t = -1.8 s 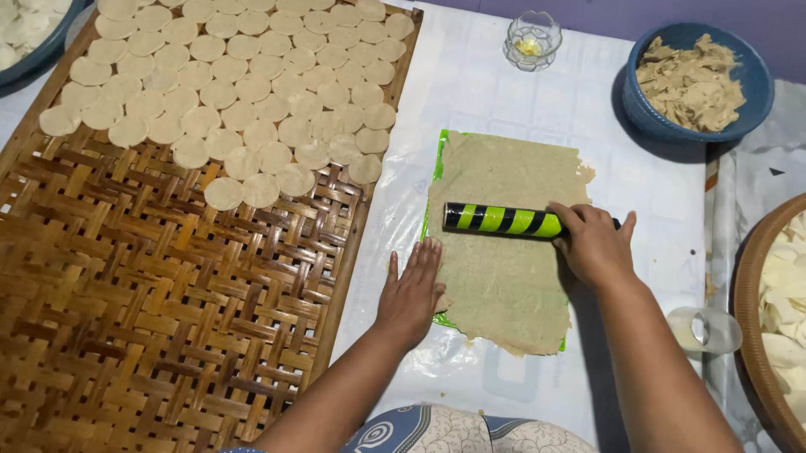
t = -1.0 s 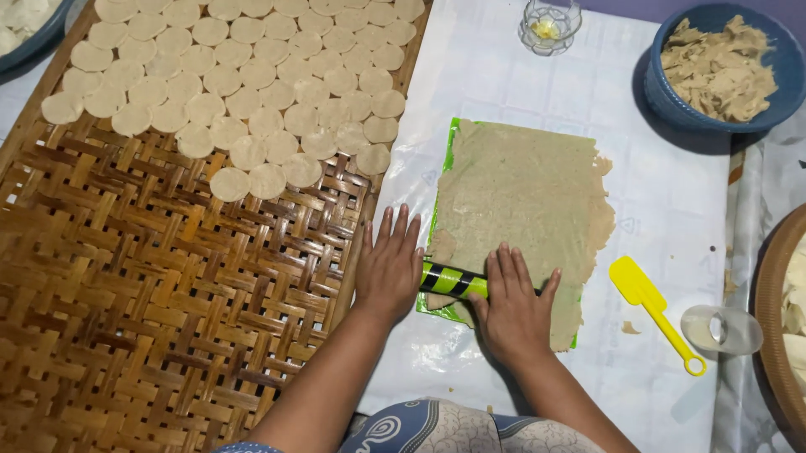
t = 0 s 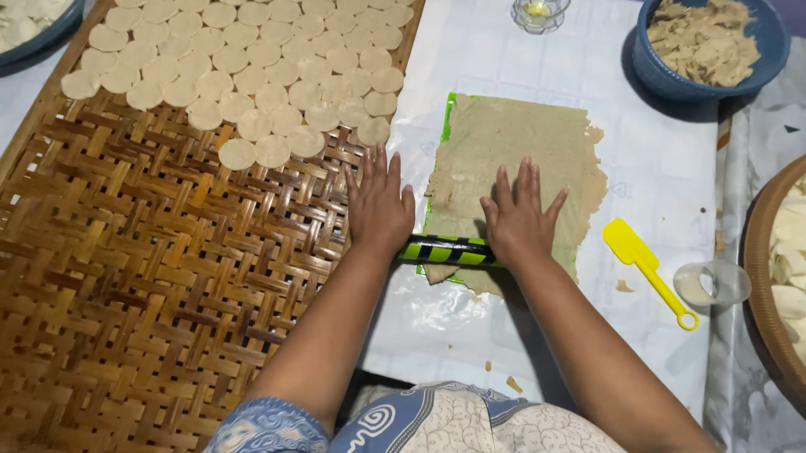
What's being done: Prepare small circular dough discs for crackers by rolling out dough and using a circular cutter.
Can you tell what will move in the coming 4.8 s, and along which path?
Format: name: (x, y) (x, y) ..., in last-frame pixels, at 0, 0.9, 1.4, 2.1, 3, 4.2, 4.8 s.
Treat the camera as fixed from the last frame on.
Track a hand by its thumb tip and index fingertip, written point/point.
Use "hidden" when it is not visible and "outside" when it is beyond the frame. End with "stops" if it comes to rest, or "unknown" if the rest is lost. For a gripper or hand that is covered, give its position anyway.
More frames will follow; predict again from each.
green and black striped rolling pin: (456, 252) (462, 223) (459, 193) (462, 200) (456, 227) (456, 278) (466, 179)
left hand: (408, 189)/(395, 157) (408, 236)/(418, 197) (423, 161)/(423, 139) (416, 183)/(414, 161) (415, 181)/(406, 154) (392, 280)/(401, 248) (425, 137)/(421, 112)
right hand: (482, 197)/(501, 170) (488, 249)/(479, 211) (482, 167)/(498, 144) (470, 215)/(497, 175) (483, 191)/(494, 164) (483, 301)/(479, 262) (471, 167)/(504, 146)

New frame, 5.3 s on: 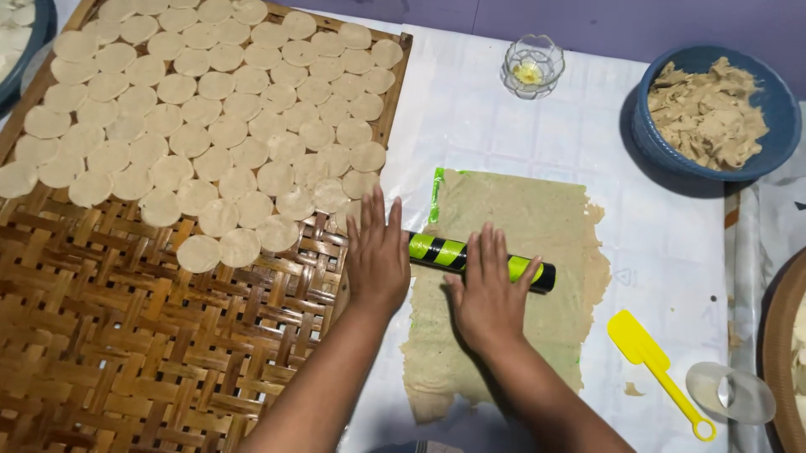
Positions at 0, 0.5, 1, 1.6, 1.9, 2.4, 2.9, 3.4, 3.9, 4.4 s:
green and black striped rolling pin: (472, 259) (477, 212) (472, 237) (473, 174) (474, 169) (470, 220) (472, 165) (480, 147) (485, 205) (493, 163)
left hand: (405, 230)/(397, 198) (425, 158)/(413, 137) (408, 241)/(400, 207) (428, 117)/(413, 100) (421, 89)/(412, 82) (427, 212)/(416, 178) (435, 100)/(421, 82) (395, 72)/(398, 44) (441, 184)/(429, 155) (447, 92)/(433, 69)
right hand: (447, 273)/(472, 237) (460, 178)/(482, 154) (461, 260)/(476, 220) (474, 121)/(490, 95) (494, 196)/(497, 168) (475, 228)/(490, 190) (487, 112)/(499, 96) (505, 177)/(516, 146) (500, 198)/(518, 169) (508, 177)/(524, 160)

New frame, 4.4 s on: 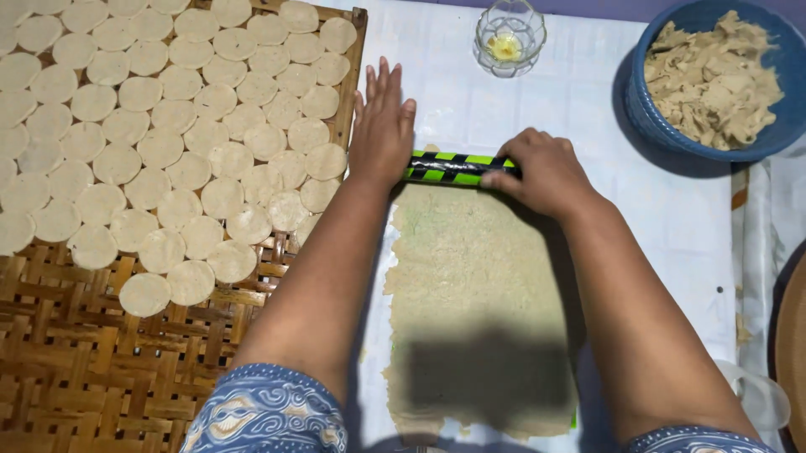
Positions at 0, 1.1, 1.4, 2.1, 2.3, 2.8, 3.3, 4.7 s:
green and black striped rolling pin: (469, 170) (517, 417) outside (502, 407) (508, 370) (489, 419) (442, 348) (438, 408)
left hand: (411, 95)/(396, 67) (490, 360)/(474, 310) outside/(458, 411) (471, 405)/(467, 357) (484, 333)/(468, 284) (439, 431)/(441, 398) (396, 320)/(395, 286) (383, 394)/(377, 350)
right hand: (485, 184)/(503, 163) (557, 385)/(570, 342) outside/(557, 437) (530, 395)/(561, 352) (545, 326)/(567, 284) (524, 433)/(523, 399) (465, 324)/(485, 287) (467, 398)/(482, 351)

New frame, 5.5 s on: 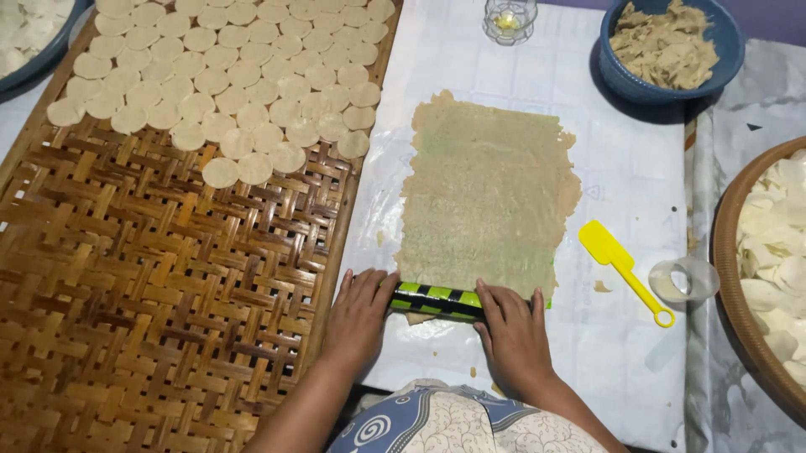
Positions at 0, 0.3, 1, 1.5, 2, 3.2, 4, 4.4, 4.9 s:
green and black striped rolling pin: (448, 303) (457, 222) (464, 95) (468, 63) (620, 131) (648, 140) stops
translucent plastic cup cutter: (684, 281) (684, 281) hidden hidden hidden (684, 273) (532, 267) stops
left hand: (381, 308)/(393, 272) (400, 233)/(406, 197) (433, 56)/(423, 34) outside (456, 218)/(451, 182) (473, 238)/(455, 198) (409, 230)/(391, 199) (412, 229)/(395, 202) (415, 229)/(395, 204)
right hand: (477, 326)/(479, 283) (495, 249)/(489, 214) (488, 73)/(503, 61) (487, 93)/(494, 73) (625, 164)/(653, 153) (664, 278)/(697, 246) (531, 293)/(538, 246) (521, 259)/(545, 226) (516, 255)/(533, 249)

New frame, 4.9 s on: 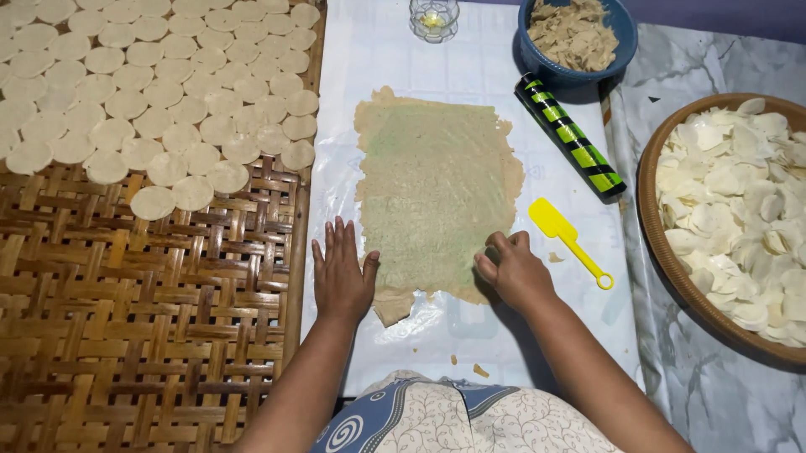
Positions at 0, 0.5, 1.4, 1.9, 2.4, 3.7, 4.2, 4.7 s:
translucent plastic cup cutter: (495, 263) (493, 260) (490, 226) (490, 223) (496, 187) (496, 157) (487, 160) (487, 162)
right hand: (478, 257)/(491, 249) (476, 257)/(487, 248) (475, 222)/(486, 214) (475, 219)/(486, 213) (487, 173)/(496, 167) (485, 140)/(495, 138) (475, 147)/(486, 147) (473, 149)/(484, 149)

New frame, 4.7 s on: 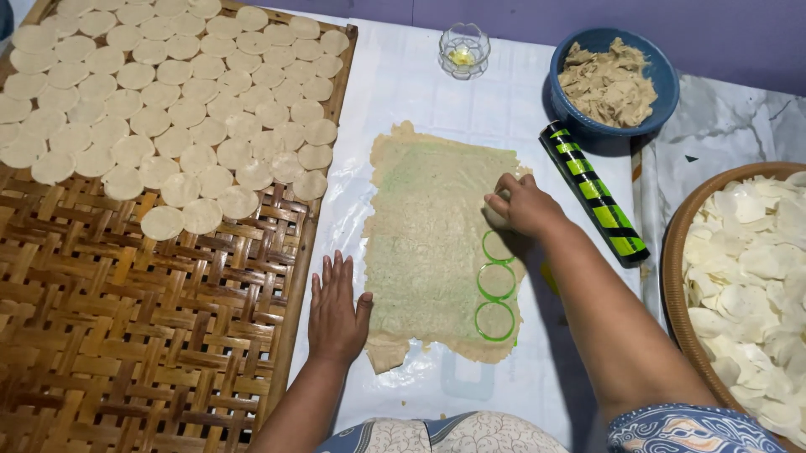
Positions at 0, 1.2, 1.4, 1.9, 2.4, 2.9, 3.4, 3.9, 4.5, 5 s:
translucent plastic cup cutter: (501, 210) (500, 176) (488, 148) (473, 147) (476, 150) (474, 180) (472, 182) (473, 213) (471, 219) (475, 237)
right hand: (488, 196)/(500, 195) (489, 162)/(500, 163) (479, 127)/(490, 128) (461, 138)/(473, 137) (466, 136)/(476, 134) (461, 168)/(474, 166) (467, 171)/(479, 169) (467, 194)/(475, 193) (454, 209)/(467, 206) (470, 220)/(477, 215)

